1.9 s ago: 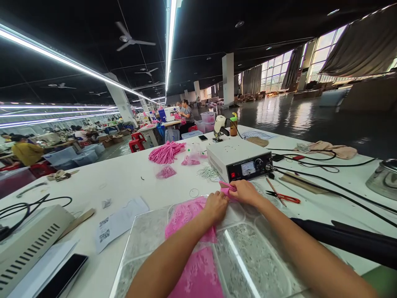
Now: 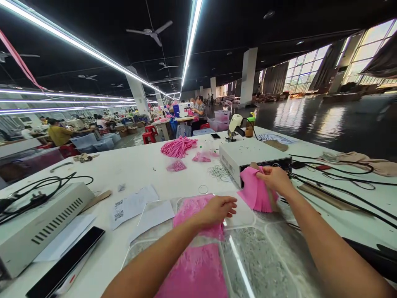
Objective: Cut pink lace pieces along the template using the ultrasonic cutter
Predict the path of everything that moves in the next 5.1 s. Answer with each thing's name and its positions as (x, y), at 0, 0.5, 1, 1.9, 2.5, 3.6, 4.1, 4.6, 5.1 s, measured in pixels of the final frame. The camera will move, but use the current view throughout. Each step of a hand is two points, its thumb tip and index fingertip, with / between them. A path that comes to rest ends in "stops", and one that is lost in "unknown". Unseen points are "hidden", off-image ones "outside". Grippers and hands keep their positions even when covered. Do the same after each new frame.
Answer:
stack of plain pink mesh fabric: (256, 190) (257, 193) (254, 194) (252, 200) stops
small stack of pink lace: (195, 273) (195, 273) (195, 273) (198, 279) (188, 254) (151, 221) stops
pink lace piece: hidden hidden hidden hidden hidden (206, 217) (203, 218) (208, 250) (204, 273)
left hand: (235, 201)/(236, 202) (243, 181)/(244, 184) unknown
right hand: (254, 174)/(257, 173) (240, 191)/(241, 185) (238, 201)/(238, 193) (216, 251)/(214, 249) (197, 231)/(198, 234) (216, 235)/(214, 244) (221, 231)/(216, 236) (233, 256)/(224, 266) (211, 235)/(204, 238)

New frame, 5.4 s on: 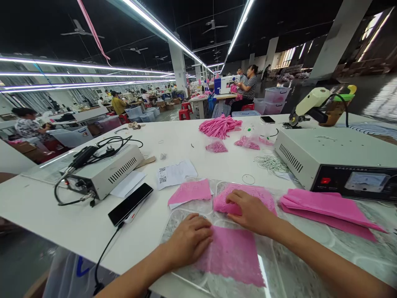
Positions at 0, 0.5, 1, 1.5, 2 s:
pink lace piece: hidden hidden (237, 199) (239, 200) (250, 197)
left hand: (212, 236)/(217, 235) (226, 212)/(230, 199) (230, 200)/(230, 190) (234, 190)/(232, 183) (249, 185)/(246, 184)
right hand: (230, 211)/(229, 207) (226, 201)/(232, 205) (229, 195)/(229, 196) (231, 191)/(230, 189) (253, 176)/(257, 182)

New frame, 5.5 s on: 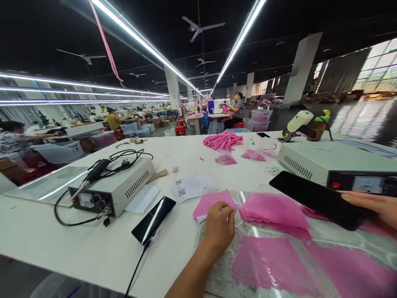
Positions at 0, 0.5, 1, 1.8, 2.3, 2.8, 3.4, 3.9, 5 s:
left hand: (230, 212)/(236, 213) (216, 206)/(220, 206) (243, 209)/(246, 204) (318, 217)/(320, 216) (326, 213)/(327, 214) (323, 203)/(321, 205) (334, 202)/(327, 196) (331, 205)/(325, 199) unknown

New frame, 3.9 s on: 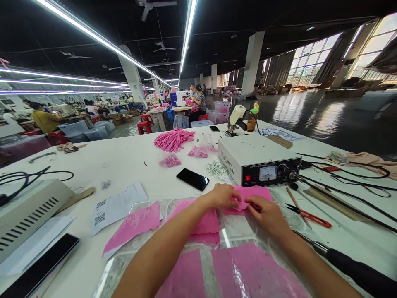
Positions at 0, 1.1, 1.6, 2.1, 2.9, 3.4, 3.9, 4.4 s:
sheer pink mesh piece: (248, 198) (247, 197) (242, 197) (226, 200) (170, 292) (170, 294) outside outside
right hand: (243, 203)/(244, 201) (245, 199)/(247, 196) (250, 194)/(252, 191) (242, 201)/(239, 198) (198, 297)/outside outside outside (201, 284)/(207, 297)

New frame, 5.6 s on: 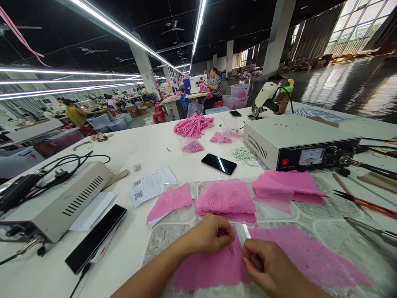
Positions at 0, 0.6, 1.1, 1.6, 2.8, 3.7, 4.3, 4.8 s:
sheer pink mesh piece: (223, 263) (257, 242) (320, 233) (331, 238) (300, 247) (301, 247) (296, 249) (295, 251)
left hand: (224, 241)/(236, 246) (261, 221)/(272, 225) (306, 213)/(325, 217) (336, 223)/(342, 230) (268, 233)/(272, 248) (271, 235)/(268, 242) (268, 234)/(267, 243) (272, 241)/(267, 246)
right hand: (247, 260)/(256, 268) (291, 230)/(298, 243) unknown

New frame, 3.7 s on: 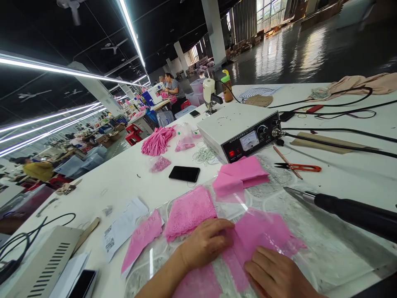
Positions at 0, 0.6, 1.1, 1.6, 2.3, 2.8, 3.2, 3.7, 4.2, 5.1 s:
sheer pink mesh piece: (264, 235) (260, 239) (260, 242) (254, 248) (252, 254) stops
sheer pink mesh piece: (229, 188) (229, 188) (229, 188) (229, 188) (229, 188) (231, 192) (212, 217) (178, 244) (179, 273) (189, 289)
left hand: (229, 242)/(231, 248) (227, 242)/(231, 249) (228, 250)/(229, 254) (226, 266)/(236, 263) (226, 218)/(230, 216) (230, 196)/(234, 198) (197, 205)/(204, 211) (162, 236)/(165, 249) (175, 266)/(184, 263) (171, 292)/outside
right hand: (255, 266)/(251, 283) (254, 274)/(250, 293) (247, 274)/(247, 294) (286, 239)/(277, 234) (243, 197)/(252, 201) (233, 192)/(240, 196) (214, 206)/(221, 212) (181, 234)/(191, 232) (168, 258)/(188, 267) (203, 267)/(209, 271)

